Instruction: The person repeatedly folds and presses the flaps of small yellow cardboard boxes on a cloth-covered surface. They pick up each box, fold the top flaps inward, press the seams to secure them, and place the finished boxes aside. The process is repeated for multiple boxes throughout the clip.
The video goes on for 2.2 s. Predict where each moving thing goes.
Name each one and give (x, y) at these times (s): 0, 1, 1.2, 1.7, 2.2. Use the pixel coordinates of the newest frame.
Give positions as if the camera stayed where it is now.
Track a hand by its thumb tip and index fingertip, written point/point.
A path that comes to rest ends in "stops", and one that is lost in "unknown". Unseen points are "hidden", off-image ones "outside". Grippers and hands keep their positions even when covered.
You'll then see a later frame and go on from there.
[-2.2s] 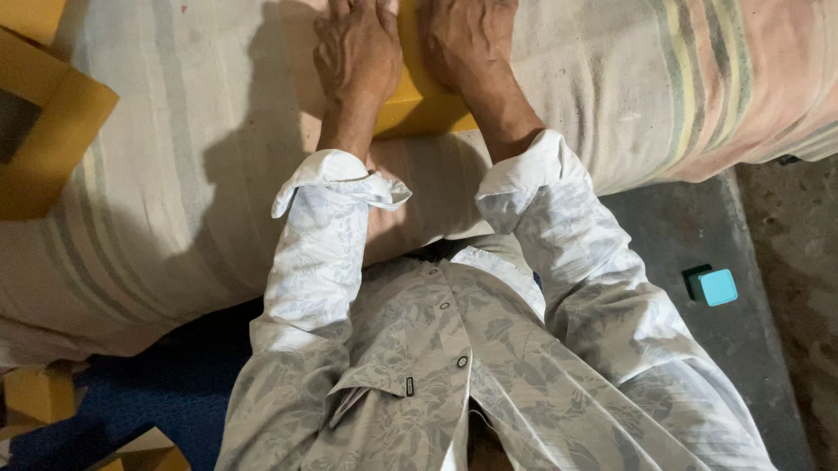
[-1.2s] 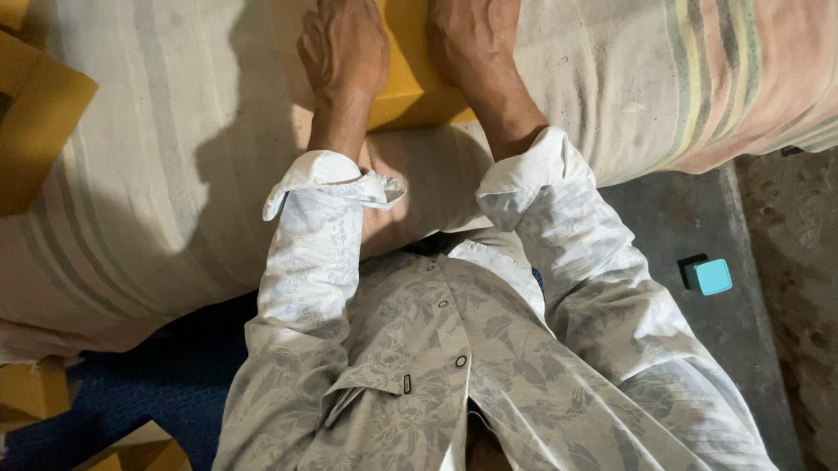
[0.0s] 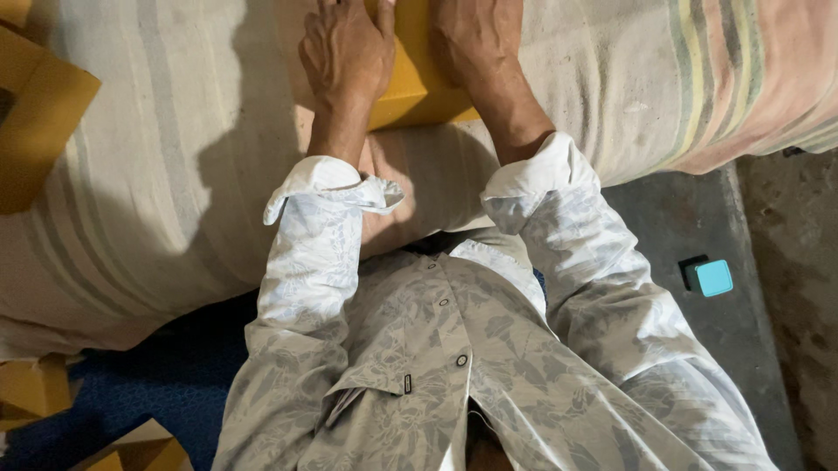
small yellow cardboard box: (411, 59) (397, 5) (388, 54) stops
left hand: outside (375, 53)/outside (378, 156)/(355, 80) (350, 58)/outside (349, 64)/(342, 38)
right hand: outside (455, 32)/outside (467, 94)/(469, 41) (450, 37)/outside (430, 22)/outside

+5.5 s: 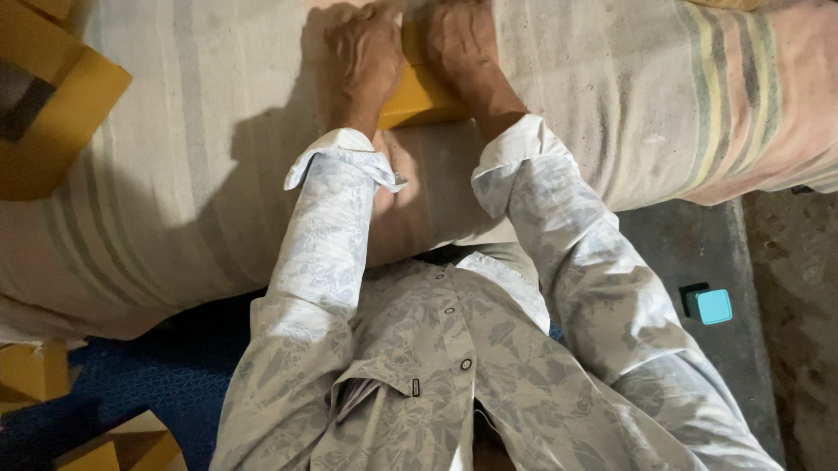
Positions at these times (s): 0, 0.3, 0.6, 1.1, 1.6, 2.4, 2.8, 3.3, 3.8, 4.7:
left hand: (393, 8)/(392, 1) (394, 17)/(394, 3) (399, 10)/(389, 13) (408, 62)/(402, 14) (409, 124)/(406, 34) (399, 134)/(390, 40) (412, 56)/(377, 12) (403, 33)/(388, 20) (398, 18)/outside (413, 15)/(407, 13)

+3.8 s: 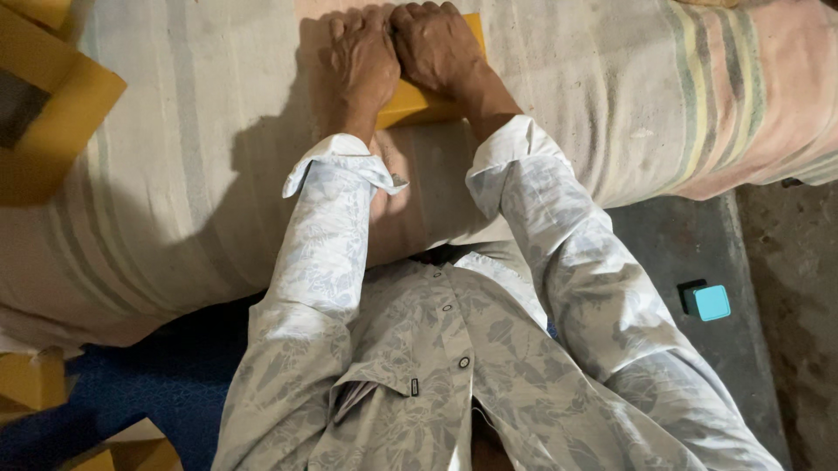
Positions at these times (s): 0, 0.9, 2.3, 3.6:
left hand: (390, 24)/(387, 3) (404, 20)/(398, 18) (379, 41)/(368, 26) (388, 68)/(368, 21)
right hand: (389, 39)/(398, 24) (408, 15)/(432, 11) (421, 20)/outside (421, 66)/(444, 15)

